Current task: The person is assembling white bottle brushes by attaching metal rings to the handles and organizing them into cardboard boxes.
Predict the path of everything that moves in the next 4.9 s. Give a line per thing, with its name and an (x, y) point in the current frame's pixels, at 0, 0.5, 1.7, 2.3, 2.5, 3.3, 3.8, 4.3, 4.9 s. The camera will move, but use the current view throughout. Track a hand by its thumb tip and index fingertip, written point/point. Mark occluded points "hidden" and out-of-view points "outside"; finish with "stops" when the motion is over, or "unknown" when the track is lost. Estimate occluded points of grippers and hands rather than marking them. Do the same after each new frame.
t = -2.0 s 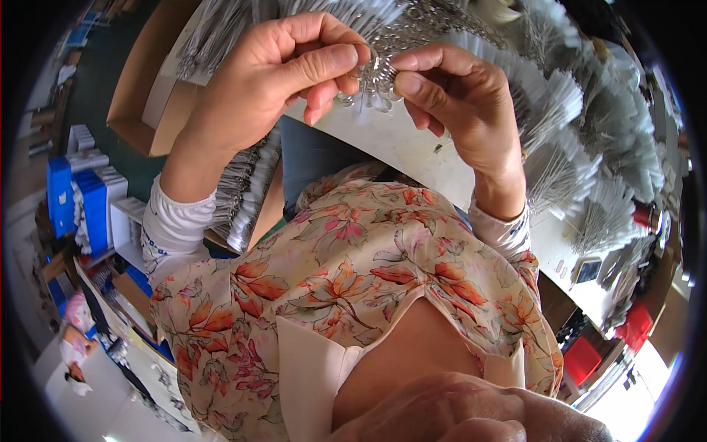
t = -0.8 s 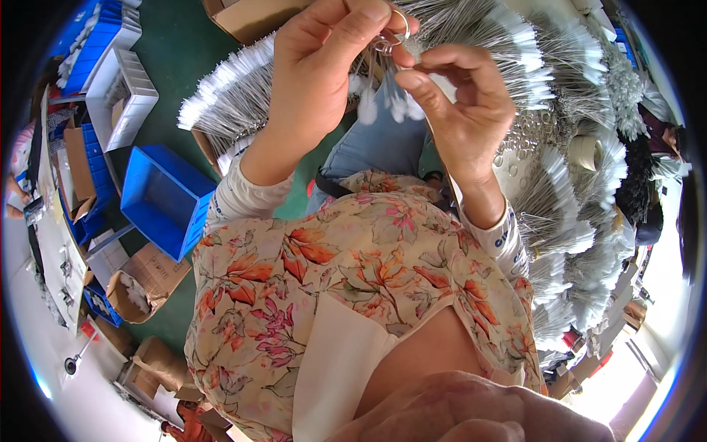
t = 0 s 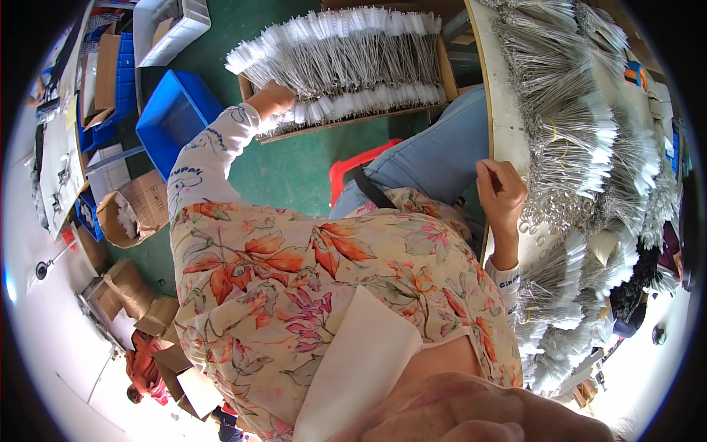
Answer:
bunch of white bottle brushes on a metal ring: (268, 75) (237, 102) (251, 71) (263, 76) (260, 69) hidden hidden hidden hidden
bunch of white bottle brushes: hidden hidden hidden hidden hidden hidden (651, 89) (631, 175) (639, 183)
left hand: (280, 111)/(280, 109) (259, 106)/(249, 125) (254, 82)/(255, 83) (267, 84)/(262, 87) (260, 79)/(256, 82) (630, 70)/(624, 64) (647, 94)/(642, 92) (621, 173)/(618, 164) (630, 178)/(626, 171)
right hand: (483, 165)/(484, 163) (483, 163)/(486, 162) (486, 163)/(487, 162) (490, 165)/(491, 164) (489, 163)/(490, 162) (584, 306)/(585, 304) (611, 265)/(606, 264) (613, 250)/(607, 251) (584, 295)/(583, 298)

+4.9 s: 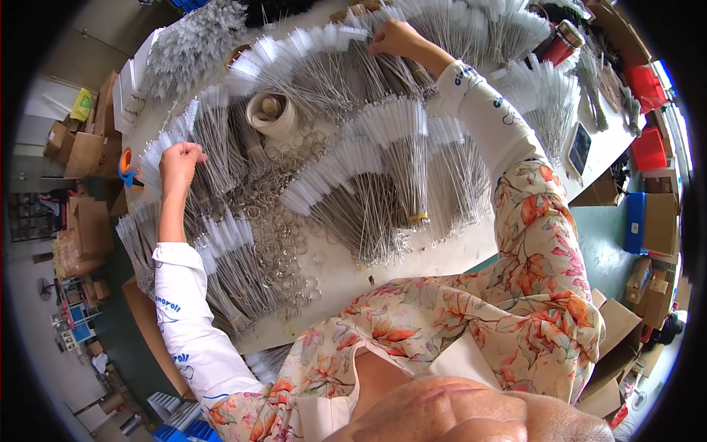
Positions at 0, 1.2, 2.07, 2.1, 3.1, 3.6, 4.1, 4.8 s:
bunch of white bottle brushes: (190, 127) (176, 295) (325, 286) (326, 288) (334, 333) (393, 245) (381, 246) (366, 247)
left hand: (197, 145)/(199, 150) (192, 309)/(195, 298) (327, 302)/(324, 289) (334, 301)/(329, 290) (367, 370)/(300, 335) (339, 260)/(332, 257) (327, 205)/(325, 208) (338, 268)/(347, 268)
right hand: (371, 51)/(377, 43) (451, 64)/(456, 62) (328, 213)/(298, 212) (336, 229)/(305, 227) (345, 317)/(344, 318) (379, 272)/(384, 270) (331, 276)/(335, 275) (350, 257)/(353, 259)

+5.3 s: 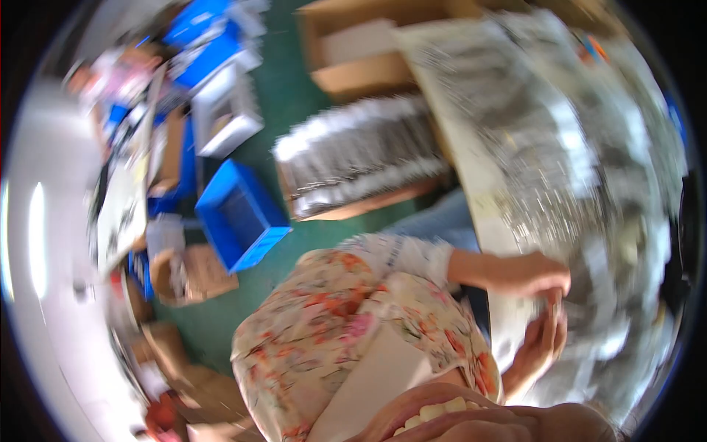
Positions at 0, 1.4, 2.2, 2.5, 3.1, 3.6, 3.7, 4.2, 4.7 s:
bunch of white bottle brushes: (555, 320) (507, 337) (513, 287) (506, 289) (509, 285) (513, 303) stops
metal key ring: hidden (507, 287) (517, 268) (510, 268) (522, 264) (505, 252) stops
bunch of thin white bottle brushes: hidden hidden hidden hidden hidden hidden hidden (628, 304) (534, 411)
left hand: (554, 298)/(557, 292) (540, 299)/(547, 299) (536, 281)/(558, 279) (530, 285)/(552, 284) (541, 275)/(561, 276) (546, 155)/(540, 144) (551, 161)/(545, 150) (556, 159)/(547, 149) (553, 137)/(549, 137)
right hand: (552, 311)/(554, 297) (513, 326)/(525, 316) (548, 301)/(544, 293) (541, 305)/(533, 298) (532, 298)/(532, 292) (574, 288)/(575, 284) (590, 272)/(590, 275) (630, 306)/(630, 299) (553, 416)/(552, 417)

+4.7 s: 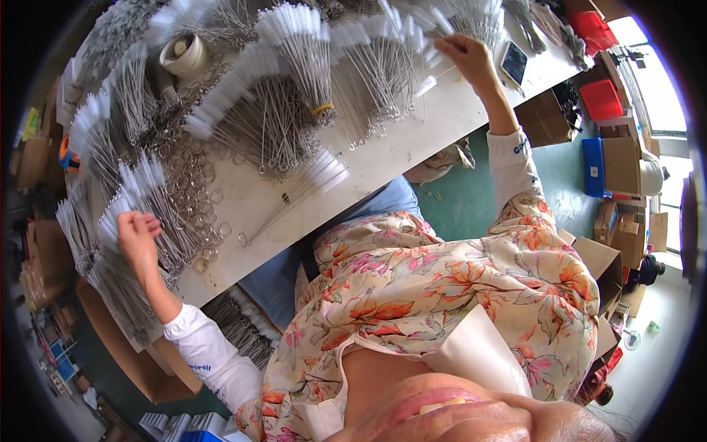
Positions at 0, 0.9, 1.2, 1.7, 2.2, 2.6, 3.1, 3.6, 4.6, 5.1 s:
bunch of thin white bottle brushes: (436, 75) (479, 14) (500, 35) (487, 21) (512, 6) (427, 35) (270, 109) (239, 170) (231, 156) (303, 246)
left hand: (137, 213)/(140, 214) (118, 279)/(121, 280) (95, 283)/(96, 282) (82, 292)/(79, 285) (106, 309)/(105, 292) (134, 294)/(142, 277) (304, 165)/(285, 142) (281, 173)/(259, 165) (239, 287)/(169, 284) (296, 289)/(276, 289)
right hand: (437, 45)/(439, 44) (470, 14)/(468, 15) (508, 25)/(496, 26) (473, 22)/(481, 30) outside (415, 54)/(422, 55) (315, 87)/(284, 94) (298, 127)/(277, 124) (234, 164)/(220, 162) (293, 268)/(300, 263)

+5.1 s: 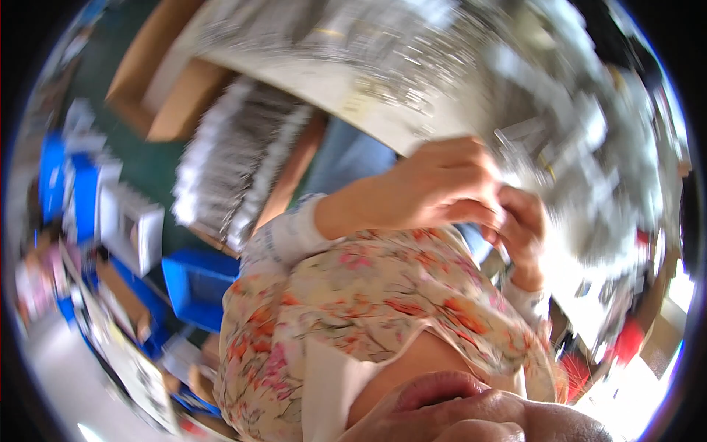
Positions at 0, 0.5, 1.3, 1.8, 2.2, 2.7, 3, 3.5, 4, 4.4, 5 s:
bunch of white bottle brushes: hidden (466, 175) (433, 174) (438, 170) (414, 155) (381, 142) (354, 141) (296, 142) (227, 205) (210, 217) (220, 198)
metal key ring: hidden (426, 130) (446, 142) (453, 130) (431, 134) (395, 124) (361, 126) (286, 101) hidden hidden hidden
bunch of thin white bottle brushes: (514, 215) (544, 278) (465, 189) (469, 154) (446, 144) (405, 140) (364, 136) (280, 150) (223, 206) (208, 217) (218, 198)
left hand: (490, 225)/(496, 209) (426, 130)/(418, 122) (440, 140)/(460, 130) (443, 127)/(463, 106) (437, 121)/(438, 115) (390, 110)/(398, 113) (351, 103)/(361, 109) (263, 103)/(281, 101) (262, 213)/(259, 211) (232, 228)/(234, 227) (229, 204)/(224, 206)
right hand: (489, 211)/(480, 212) (523, 241)/(522, 238) (458, 173)/(448, 175) (470, 141)/(463, 141) (452, 148)/(446, 143) (411, 150)/(406, 145) (381, 137)/(375, 132) (286, 120)/(293, 110) (363, 138)/(367, 135) (369, 131)/(374, 132) (376, 127)/(378, 128)

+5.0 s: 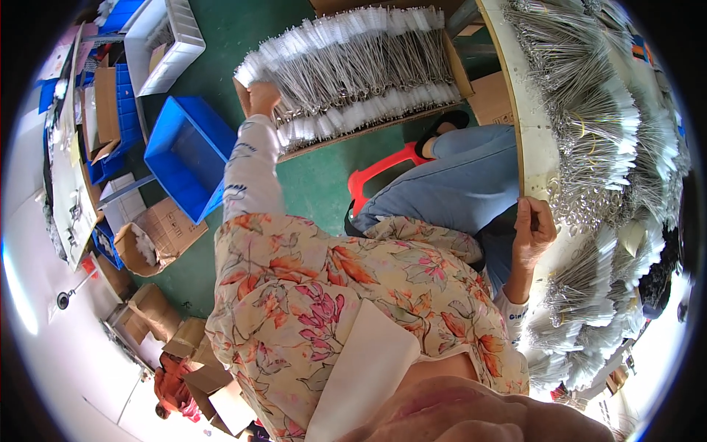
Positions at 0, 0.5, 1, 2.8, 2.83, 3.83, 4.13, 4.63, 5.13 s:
bunch of white bottle brushes: hidden hidden hidden (674, 183) (677, 185) hidden (676, 196) (646, 294) (630, 279)
left hand: (269, 94)/(262, 91) (235, 81)/(232, 83) (653, 89)/(648, 83) (664, 182)/(661, 177) (667, 185)/(664, 180) (670, 151)/(657, 153) (668, 201)/(654, 203) (631, 301)/(640, 304) (637, 287)/(646, 291)
right hand: (521, 199)/(520, 199) (516, 224)/(516, 220) (621, 313)/(622, 311) (614, 289)/(610, 291) (615, 290)/(611, 292) (599, 322)/(594, 326) (617, 359)/(617, 359) (633, 335)/(645, 323) (627, 314)/(628, 288)

